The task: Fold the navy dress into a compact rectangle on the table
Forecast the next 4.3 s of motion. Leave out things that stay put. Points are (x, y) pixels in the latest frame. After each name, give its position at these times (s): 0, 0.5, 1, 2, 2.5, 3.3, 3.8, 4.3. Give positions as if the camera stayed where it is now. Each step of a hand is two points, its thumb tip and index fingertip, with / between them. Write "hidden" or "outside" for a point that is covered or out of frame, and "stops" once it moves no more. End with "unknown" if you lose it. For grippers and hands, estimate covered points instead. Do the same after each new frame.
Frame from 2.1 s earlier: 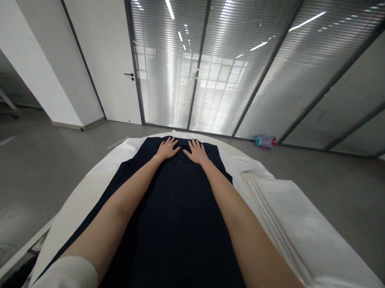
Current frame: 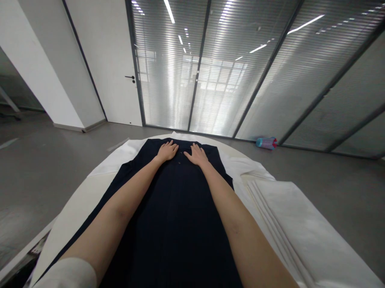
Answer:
navy dress: (170, 212) (170, 212) (170, 212) (165, 224) (165, 227) (151, 228) stops
left hand: (178, 147)/(177, 147) (177, 149)/(177, 147) (187, 159)/(186, 160) outside outside outside outside outside
right hand: (184, 152)/(190, 146) (184, 152)/(191, 145) (185, 152)/(189, 146) (220, 163)/(225, 170) (214, 153)/(218, 157) (191, 140)/(191, 141) (185, 146)/(185, 146) (198, 138)/(196, 140)

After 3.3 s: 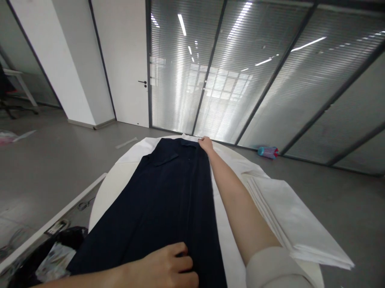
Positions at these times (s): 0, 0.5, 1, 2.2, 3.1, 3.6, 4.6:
navy dress: (168, 206) (167, 206) (169, 204) (171, 198) (168, 209) (168, 209) (180, 212)
left hand: outside outside (211, 275)/(214, 262) (220, 277)/(230, 269) (218, 287)/(239, 278) (116, 211)/(113, 205) (118, 268)/(136, 246)
right hand: (200, 141)/(199, 142) (194, 146)/(194, 147) (206, 140)/(204, 142) (191, 147)/(202, 145) (183, 153)/(193, 150) (164, 147)/(167, 144) (173, 149)/(174, 149)

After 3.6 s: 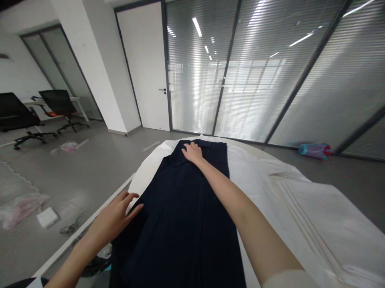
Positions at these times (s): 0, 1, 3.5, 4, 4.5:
navy dress: (186, 210) (198, 211) (203, 206) stops
left hand: (142, 203)/(140, 199) (144, 248)/(157, 233) unknown
right hand: (182, 148)/(185, 145) (191, 150)/(192, 150) (205, 145)/(205, 142) (205, 146)/(205, 144) (207, 143)/(206, 142)

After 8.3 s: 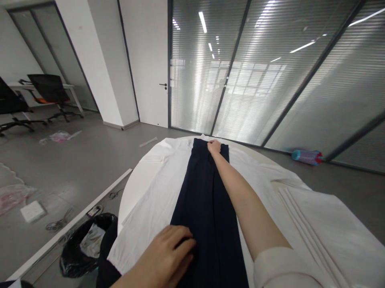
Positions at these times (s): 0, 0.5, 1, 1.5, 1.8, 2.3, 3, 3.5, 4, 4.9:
navy dress: (206, 208) (202, 212) (202, 212) (202, 212) (202, 212) (202, 212) (202, 215) (203, 216) (203, 219) (207, 188)
left hand: (192, 255)/(199, 248) (188, 281)/(197, 233) (183, 273)/(196, 239) (173, 269)/(192, 272) (142, 286)/outside outside outside (148, 274)/(174, 282) (167, 281)/(202, 269) (185, 206)/(181, 184)
right hand: (208, 144)/(207, 142) (181, 148)/(189, 144) (205, 139)/(202, 139) (219, 195)/(213, 193) (252, 274)/(241, 272) outside outside outside outside/(230, 276) (235, 223)/(239, 232)

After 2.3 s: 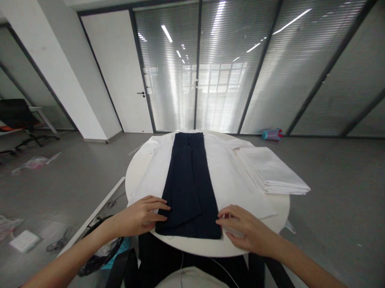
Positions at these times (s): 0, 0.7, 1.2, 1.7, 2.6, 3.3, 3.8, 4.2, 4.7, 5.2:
navy dress: (189, 184) (190, 183) (190, 183) (190, 183) (189, 162) stops
left hand: (152, 222)/(169, 223) (155, 222)/(171, 219) (156, 212)/(172, 210) (168, 212)/(187, 197) (173, 172)/(169, 163) (174, 168)/(175, 162) (186, 175)/(186, 166) (183, 170)/(183, 165) (180, 144)/(179, 145) (183, 131)/(179, 133)
right hand: (229, 228)/(216, 223) (227, 222)/(218, 222) (222, 212)/(211, 211) (219, 204)/(205, 198) (208, 175)/(212, 181) (209, 169)/(207, 164) (188, 177)/(189, 166) (200, 166)/(201, 165) (199, 144)/(199, 146) (200, 143)/(200, 144)

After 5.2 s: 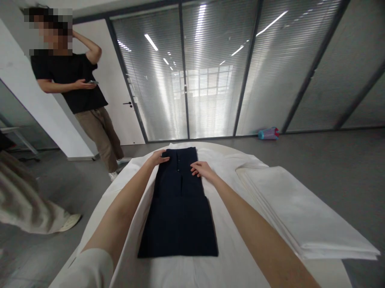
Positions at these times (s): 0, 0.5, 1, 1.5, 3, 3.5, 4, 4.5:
navy dress: (179, 200) (179, 201) (178, 204) (177, 207) stops
left hand: (169, 150)/(165, 151) (168, 151)/(164, 148) (162, 155)/(161, 156) (160, 165)/(158, 160) (164, 185)/(164, 170) (168, 185)/(168, 181) (163, 182)/(161, 178) (160, 177)/(157, 170)
right hand: (192, 165)/(191, 167) (192, 165)/(191, 167) (198, 156)/(202, 150) (196, 159)/(198, 155) (195, 178)/(196, 176) (185, 180)/(189, 180) (194, 176)/(197, 178) (193, 173)/(198, 174)

